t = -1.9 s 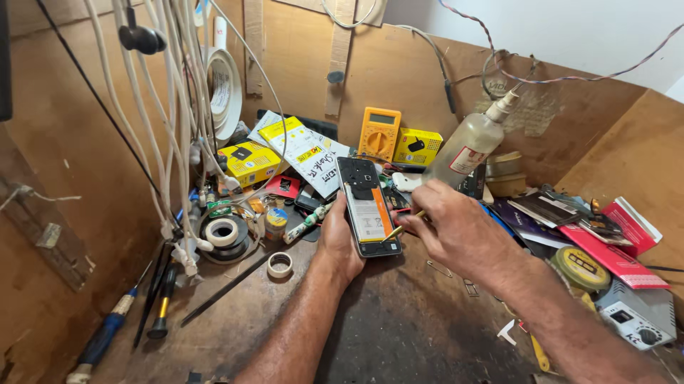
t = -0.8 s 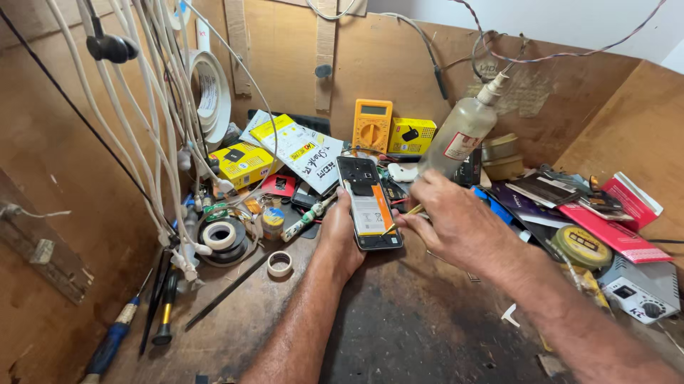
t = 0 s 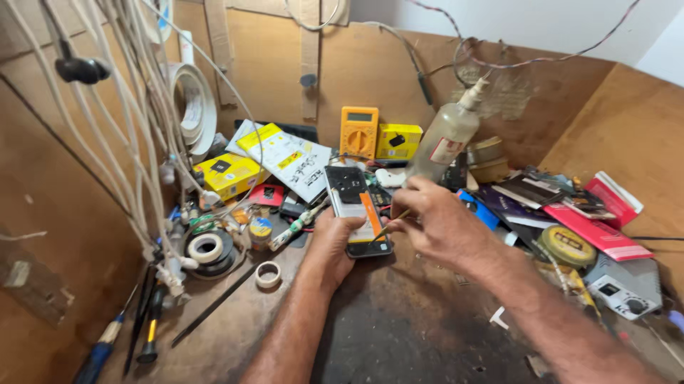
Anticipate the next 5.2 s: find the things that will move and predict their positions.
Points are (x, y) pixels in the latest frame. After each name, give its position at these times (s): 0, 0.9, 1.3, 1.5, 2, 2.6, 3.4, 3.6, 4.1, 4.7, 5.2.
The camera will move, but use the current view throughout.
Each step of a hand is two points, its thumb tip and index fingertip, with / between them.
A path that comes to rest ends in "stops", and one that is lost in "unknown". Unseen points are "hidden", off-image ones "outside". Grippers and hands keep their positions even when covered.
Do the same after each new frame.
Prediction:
gold precision screwdriver with black cap: (397, 221) (396, 221) (391, 227) (394, 226) (400, 222) (419, 212) (435, 215) (432, 228) (428, 229) (404, 229) (400, 231)
left hand: (363, 218)/(370, 201) (331, 197)/(364, 195) (334, 199)/(362, 198) (363, 227)/(367, 202) (366, 220)/(367, 198) (356, 214)/(359, 195) (361, 216)/(359, 185) (361, 216)/(361, 191) (363, 217)/(364, 191) (358, 213)/(360, 192) (357, 215)/(362, 194)
right hand: (389, 229)/(396, 213) (386, 222)/(392, 212) (383, 229)/(399, 223) (384, 230)/(396, 218) (387, 234)/(396, 223) (416, 218)/(419, 217) (418, 214)/(428, 223) (413, 234)/(426, 228) (412, 234)/(429, 228) (388, 230)/(396, 233) (385, 234)/(395, 238)

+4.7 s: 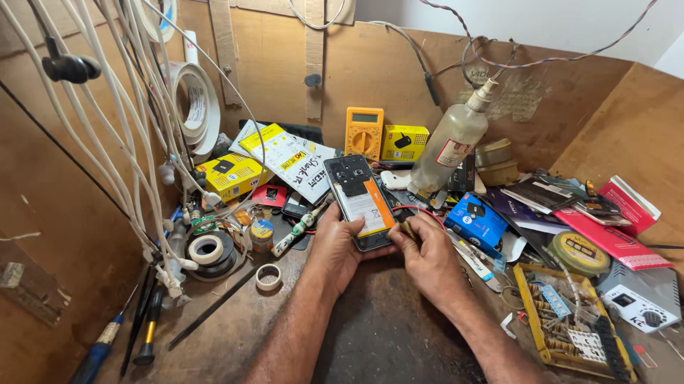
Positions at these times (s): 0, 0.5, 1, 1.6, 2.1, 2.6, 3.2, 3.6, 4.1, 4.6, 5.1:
gold precision screwdriver with black cap: (409, 231) (406, 233) (408, 231) (405, 233) (412, 234) (407, 235) (406, 233) (433, 200) (427, 217) (413, 231) (404, 234)
right hand: (394, 233)/(402, 235) (390, 237)/(401, 241) (392, 234)/(404, 240) (387, 237)/(401, 241) (393, 236)/(395, 237) (387, 236)/(402, 237) (387, 237)/(404, 240) (438, 206)/(426, 205) (418, 217)/(431, 199) (395, 231)/(398, 230) (385, 236)/(400, 233)

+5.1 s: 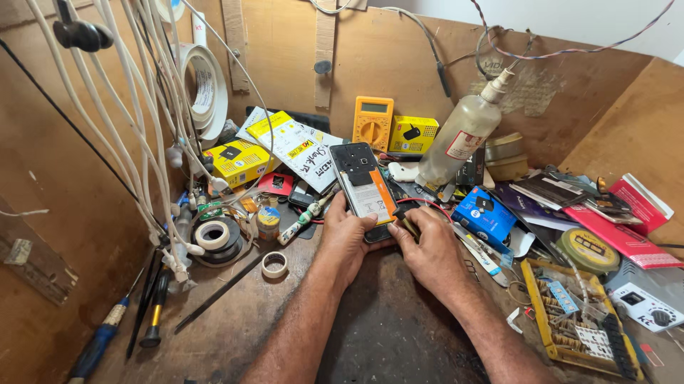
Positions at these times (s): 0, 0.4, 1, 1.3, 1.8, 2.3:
gold precision screwdriver with black cap: (410, 227) (427, 214) (420, 218) stops
right hand: (391, 228)/(406, 226) (411, 209)/(409, 218) (406, 214)/(408, 217) (404, 218)/(408, 215) (404, 220)/(401, 218) (404, 225)/(407, 226)

